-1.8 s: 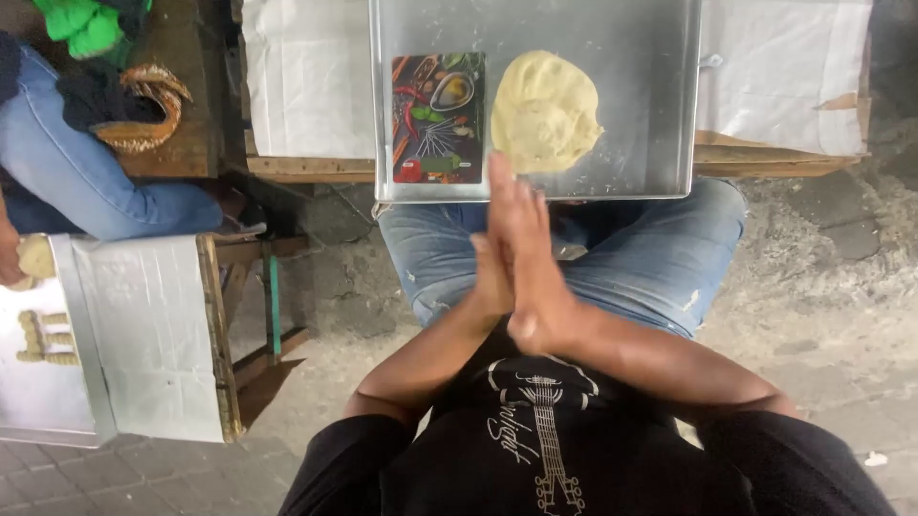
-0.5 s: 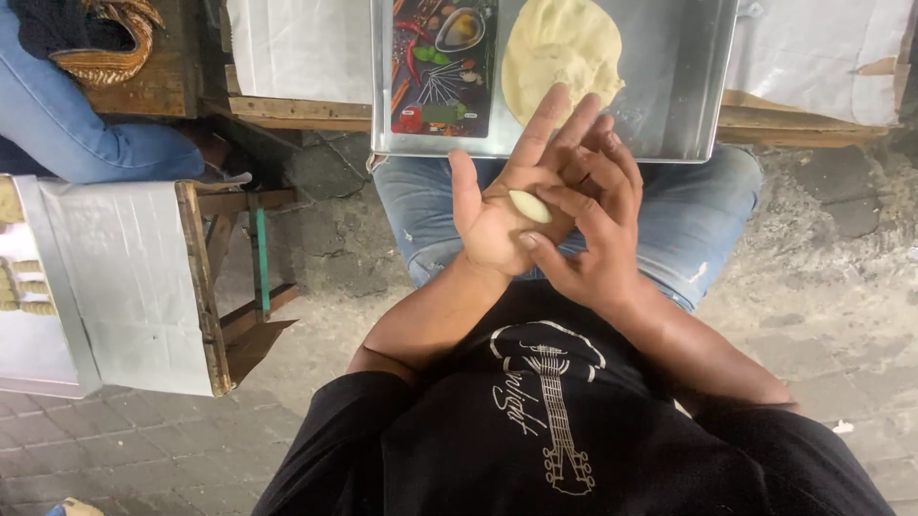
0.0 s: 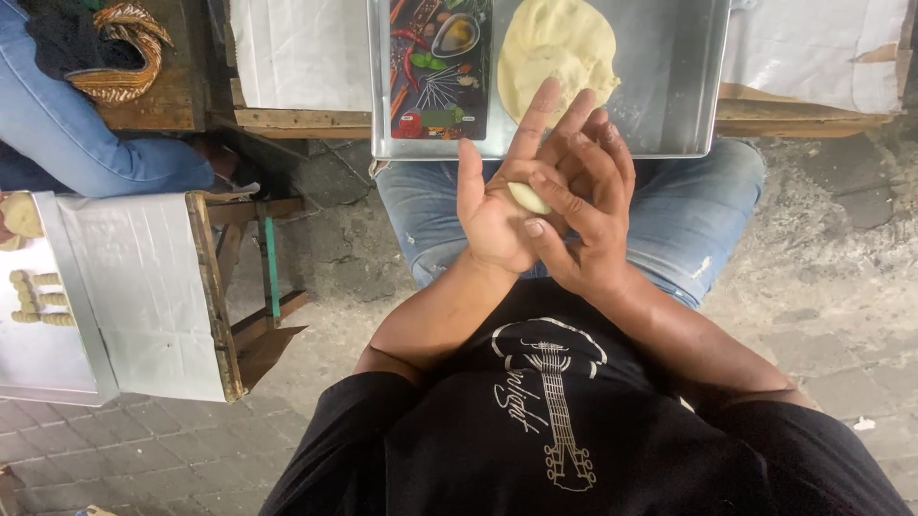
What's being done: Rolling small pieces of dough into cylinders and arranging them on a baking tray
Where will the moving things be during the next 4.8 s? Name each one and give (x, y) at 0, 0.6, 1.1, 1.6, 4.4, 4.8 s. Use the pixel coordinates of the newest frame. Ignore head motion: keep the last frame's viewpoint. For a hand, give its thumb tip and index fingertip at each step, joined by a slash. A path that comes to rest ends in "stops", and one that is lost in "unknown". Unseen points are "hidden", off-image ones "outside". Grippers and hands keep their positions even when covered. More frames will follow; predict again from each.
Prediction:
left hand: (463, 139)/(552, 87) (473, 132)/(566, 94) (470, 133)/(565, 101) (471, 133)/(561, 101) unknown
right hand: (532, 212)/(537, 178) (512, 284)/(514, 188) (508, 282)/(510, 191) (581, 227)/(587, 144) (623, 200)/(629, 182) (606, 177)/(601, 174)

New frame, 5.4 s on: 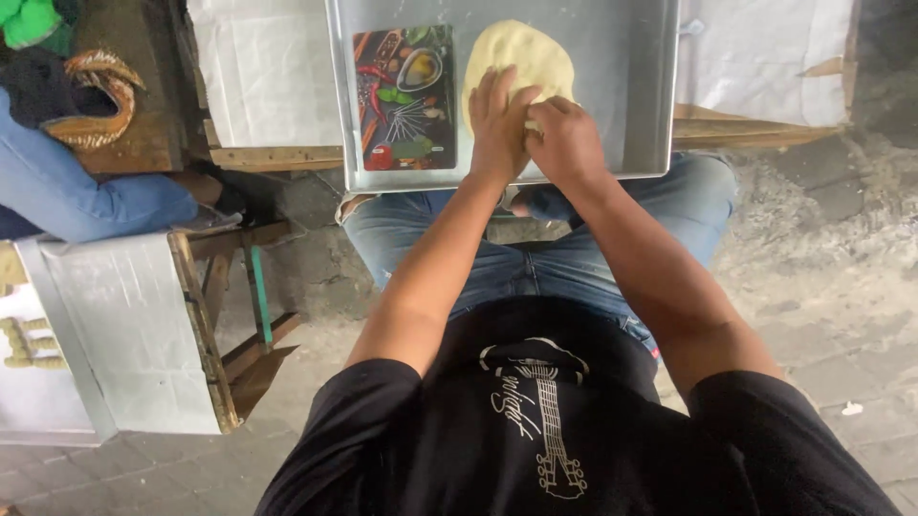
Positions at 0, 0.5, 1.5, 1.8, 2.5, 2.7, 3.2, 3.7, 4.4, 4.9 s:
small tapered dough piece: hidden (540, 126) (528, 178) (499, 196) (418, 100) (435, 110) (498, 211) (505, 227) (527, 224) (517, 230)
left hand: (527, 117)/(536, 92) (526, 121)/(543, 89) (514, 191)/(536, 158) (501, 200)/(504, 182) (397, 105)/(400, 84) (437, 115)/(439, 106) (489, 210)/(491, 190) (501, 235)/(492, 207) (519, 241)/(510, 218) (511, 235)/(514, 219)
right hand: (541, 131)/(535, 124) (533, 139)/(539, 98) (533, 185)/(533, 171) (510, 226)/(511, 189) (528, 263)/(525, 236) (524, 253)/(517, 227) (503, 219)/(516, 199) (508, 244)/(524, 211) (525, 227)/(529, 206) (517, 244)/(526, 213)

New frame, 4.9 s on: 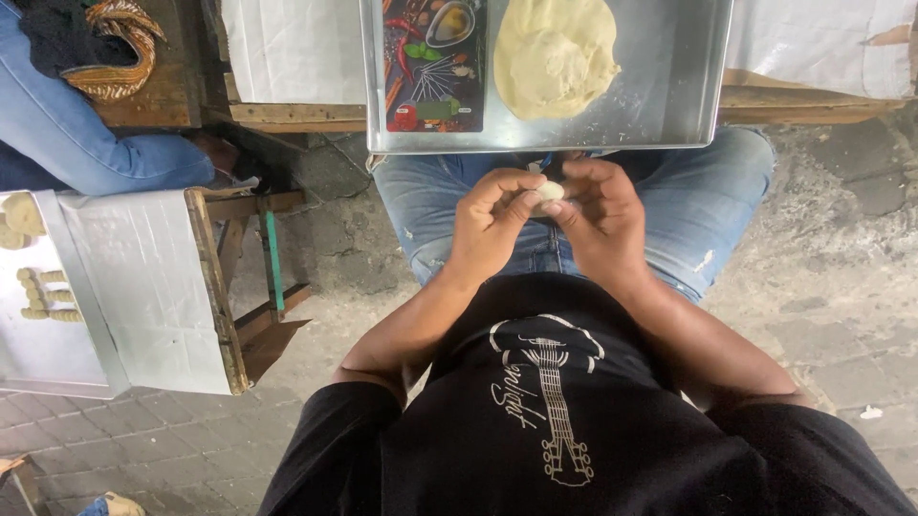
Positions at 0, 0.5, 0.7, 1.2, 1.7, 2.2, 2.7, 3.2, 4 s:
small tapered dough piece: (549, 192) (546, 193) (542, 201) (538, 205) (533, 209) (528, 213) hidden hidden (520, 183)
left hand: (543, 196)/(547, 179) (538, 196)/(537, 185) (539, 199)/(545, 186) (557, 242)/(575, 186) (457, 179)/(537, 136) (479, 143)/(565, 115) (465, 165)/(532, 108) (479, 206)/(489, 146) (521, 156)/(534, 155)
right hand: (548, 206)/(560, 174) (551, 207)/(561, 179) (541, 204)/(547, 186) (546, 231)/(543, 130) (451, 302)/(448, 188) (708, 179)/(620, 64) (461, 328)/(427, 225) (472, 251)/(474, 152) (582, 81)/(581, 89)

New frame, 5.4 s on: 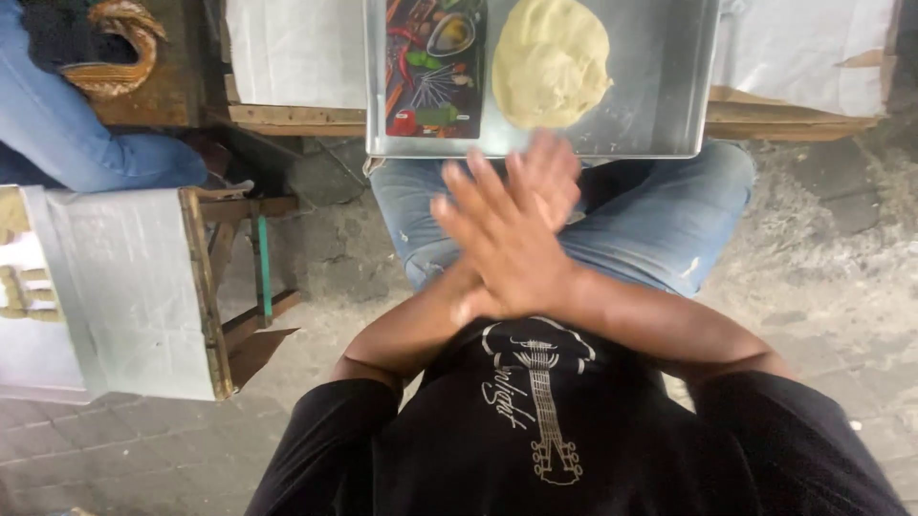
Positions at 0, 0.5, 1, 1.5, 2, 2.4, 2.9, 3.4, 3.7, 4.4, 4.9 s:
left hand: (480, 205)/(534, 142) (437, 163)/(509, 114) (447, 169)/(518, 132) (477, 145)/(557, 115) (457, 179)/(534, 136) (436, 160)/(518, 117) (429, 197)/(494, 90) (470, 147)/(541, 109) (465, 144)/(534, 95) (430, 211)/(476, 98) (464, 237)/(493, 125)
right hand: (464, 285)/(451, 181) (454, 323)/(436, 185) (467, 303)/(477, 171) (494, 272)/(501, 141) (460, 280)/(452, 148) (447, 301)/(436, 170) (465, 321)/(455, 192) (492, 289)/(495, 159) (485, 293)/(484, 147) (501, 270)/(494, 108) (484, 280)/(466, 151)

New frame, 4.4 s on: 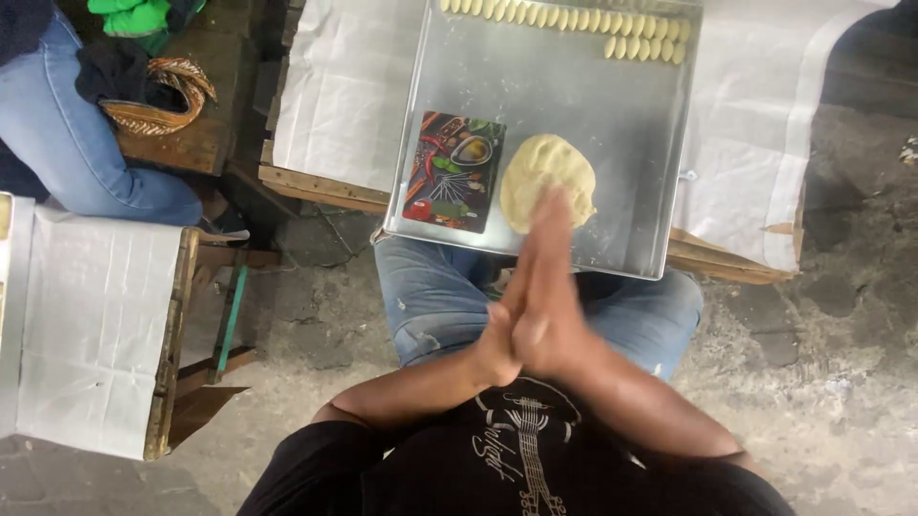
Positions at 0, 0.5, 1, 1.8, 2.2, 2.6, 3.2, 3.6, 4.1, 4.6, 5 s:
small tapered dough piece: hidden hidden (553, 305) (542, 284) (550, 274) (538, 276) (532, 260) (541, 260) (531, 267) (555, 259) (564, 273)
left hand: (465, 290)/(508, 207) (492, 315)/(520, 230) (545, 196)/(627, 224) (517, 211)/(599, 190) (507, 204)/(596, 192) (511, 201)/(596, 194) (515, 191)/(604, 194) (512, 188)/(598, 190) (514, 192)/(597, 196) (507, 207)/(568, 188) (556, 286)/(565, 260)
right hand: (522, 347)/(530, 220) (511, 353)/(504, 247) (674, 385)/(678, 227) (527, 368)/(547, 265) (533, 368)/(541, 268) (533, 353)/(536, 258) (525, 341)/(536, 254) (572, 319)/(594, 238) (519, 337)/(537, 254) (551, 267)/(559, 247) (563, 288)/(579, 264)

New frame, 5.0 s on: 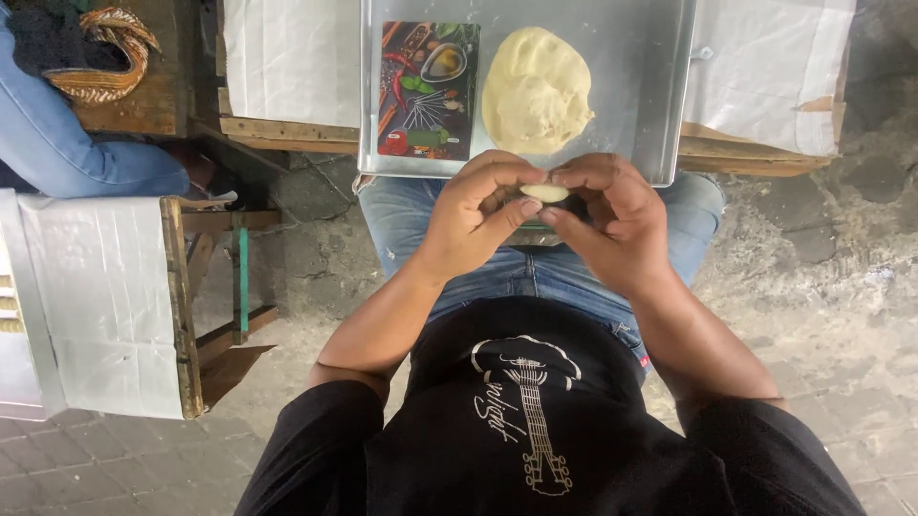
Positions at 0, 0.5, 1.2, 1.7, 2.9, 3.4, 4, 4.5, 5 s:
right hand: (546, 209)/(560, 179) (546, 221)/(553, 192) (551, 207)/(550, 186) (550, 208)/(550, 186) (546, 196)/(549, 171) (547, 209)/(552, 184) (555, 205)/(554, 191) (568, 180)/(559, 172) (552, 196)/(559, 174)

